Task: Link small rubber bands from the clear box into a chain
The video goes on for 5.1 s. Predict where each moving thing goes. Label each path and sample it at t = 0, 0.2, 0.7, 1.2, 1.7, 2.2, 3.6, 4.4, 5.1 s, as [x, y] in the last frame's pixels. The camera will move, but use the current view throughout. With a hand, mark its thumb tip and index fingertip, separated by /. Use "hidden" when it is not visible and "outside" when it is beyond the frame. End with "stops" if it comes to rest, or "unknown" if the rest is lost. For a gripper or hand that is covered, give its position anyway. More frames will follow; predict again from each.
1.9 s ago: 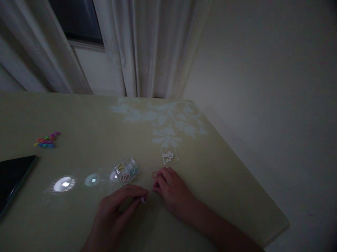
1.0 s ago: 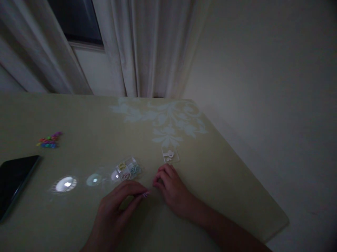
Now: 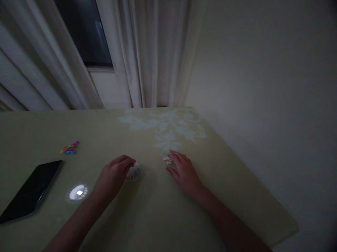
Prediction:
clear plastic compartment box: [133, 172] [134, 173] [151, 180] [153, 184] [192, 143] [194, 148] [194, 148] [146, 190] [146, 193]
clear lid with white sticker: [169, 161] [170, 160] [167, 167] [153, 182] [193, 140] [195, 145] [195, 145] [146, 188] [146, 191]
left hand: [132, 163]/[136, 164] [129, 165]/[138, 161] [144, 191]/[145, 166] [147, 195]/[153, 177] [154, 197]/[158, 171] [156, 179]/[157, 170] [151, 190]/[144, 189] [143, 199]/[146, 170] [140, 204]/[147, 182]
right hand: [168, 167]/[166, 156] [169, 168]/[167, 154] [164, 177]/[165, 164] [152, 197]/[150, 179] [191, 145]/[187, 137] [136, 166]/[136, 172] [158, 152]/[161, 148] [149, 198]/[143, 177] [149, 210]/[149, 179]

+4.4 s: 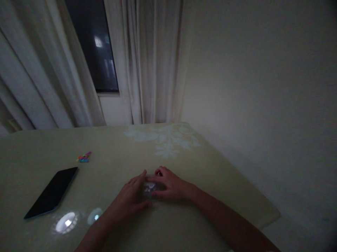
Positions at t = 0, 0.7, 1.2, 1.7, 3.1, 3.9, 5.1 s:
clear plastic compartment box: [150, 189] [150, 191] [151, 182] [147, 173] [137, 166] stops
clear lid with white sticker: [150, 187] [150, 190] [165, 167] stops
pile of pastel rubber bands: hidden hidden [151, 187] [148, 178] [153, 190] [152, 186] [152, 190]
left hand: [146, 201]/[149, 174] [145, 205]/[150, 185] [146, 195]/[146, 174] [144, 187]/[146, 171] [149, 192]/[155, 187] [151, 190]/[155, 184] [147, 194]/[152, 182]
right hand: [153, 196]/[147, 179] [153, 207]/[151, 181] [163, 178]/[168, 161] [155, 196]/[157, 172] [154, 190]/[151, 190] [154, 187]/[150, 186] [151, 190]/[150, 189]

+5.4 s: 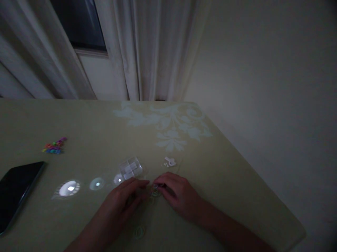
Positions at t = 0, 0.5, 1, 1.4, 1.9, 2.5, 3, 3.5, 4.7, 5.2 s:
clear plastic compartment box: [132, 169] [132, 169] [132, 169] [132, 169] [132, 169] [132, 169] [132, 169] [132, 169] [131, 164] [139, 171]
left hand: [143, 194]/[149, 187] [146, 193]/[151, 194] [143, 192]/[152, 189] [140, 220]/[148, 194] [150, 192]/[155, 191] [148, 193]/[152, 195] [132, 184]/[140, 179] [145, 186]/[151, 174] [127, 178]/[129, 174] [142, 196]/[147, 190]
right hand: [156, 192]/[153, 185] [153, 194]/[149, 191] [157, 189]/[153, 186] [156, 193]/[150, 190] [153, 196]/[149, 187] [155, 198]/[153, 190] [165, 180]/[160, 174] [157, 183]/[151, 170] [172, 179]/[161, 175] [167, 188]/[158, 187]

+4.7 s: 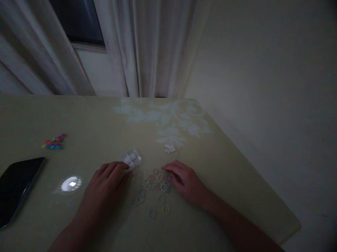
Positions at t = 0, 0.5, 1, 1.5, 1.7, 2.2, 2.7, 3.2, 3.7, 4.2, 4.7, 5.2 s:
clear plastic compartment box: [132, 160] [140, 167] stops
bunch of pink rubber bands: hidden hidden hidden hidden [149, 191] [150, 188] [147, 185] [153, 195] [148, 190] [150, 194] [154, 197] [151, 194]
left hand: [128, 174]/[129, 170] [142, 190]/[148, 185] [148, 193]/[153, 189] [146, 190]/[152, 189] [145, 189]/[152, 188] [145, 190]/[151, 188] [142, 185]/[148, 182] [151, 195]/[151, 197] [146, 189]/[151, 187] [147, 191]/[151, 192] [152, 197]/[156, 194] [148, 192]/[153, 192]
right hand: [172, 175]/[161, 171] [167, 183]/[158, 182] [164, 179]/[158, 177] [167, 186]/[167, 183] [166, 193]/[166, 188] [166, 189]/[164, 186] [154, 202]/[157, 201] [160, 193]/[161, 193] [162, 192]/[162, 187] [163, 194]/[162, 191] [162, 193]/[163, 192] [166, 186]/[164, 184]

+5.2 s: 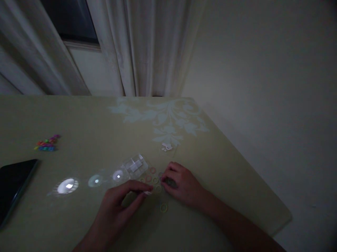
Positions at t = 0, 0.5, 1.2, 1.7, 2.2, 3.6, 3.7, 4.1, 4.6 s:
bunch of pink rubber bands: [147, 193] [151, 197] [149, 194] [149, 195] [157, 210] [124, 174] [124, 174] [135, 183] [150, 194]
left hand: [144, 191]/[149, 190] [147, 196]/[154, 192] [145, 193]/[150, 191] [144, 193]/[150, 192] [147, 205]/[157, 206] [127, 175]/[124, 172] [127, 175]/[126, 172] [133, 182]/[137, 181] [145, 192]/[153, 191]
right hand: [163, 184]/[161, 183] [162, 191]/[162, 191] [173, 178]/[174, 176] [176, 178]/[176, 177] [158, 204]/[159, 202] [152, 193]/[151, 183] [153, 192]/[151, 183] [150, 193]/[151, 192] [154, 193]/[154, 194]

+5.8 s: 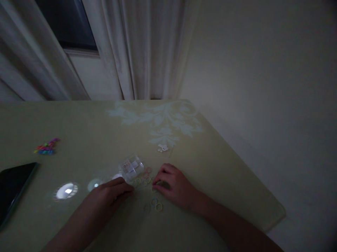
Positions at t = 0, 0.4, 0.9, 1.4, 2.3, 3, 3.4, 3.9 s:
bunch of blue rubber bands: hidden hidden [147, 195] [149, 193] [143, 192] [142, 193] [136, 189] [148, 197]
left hand: [130, 191]/[136, 196] [128, 200]/[141, 199] [144, 196]/[149, 195] [142, 195]/[150, 191] [139, 191]/[143, 189] [137, 193]/[143, 189] [131, 187]/[136, 185] [141, 196]/[149, 193]
right hand: [152, 190]/[153, 186] [153, 211]/[155, 207] [155, 193]/[156, 191] [150, 193]/[153, 197] [153, 196]/[154, 195] [149, 196]/[150, 194] [148, 197]/[147, 194] [150, 195]/[151, 194]

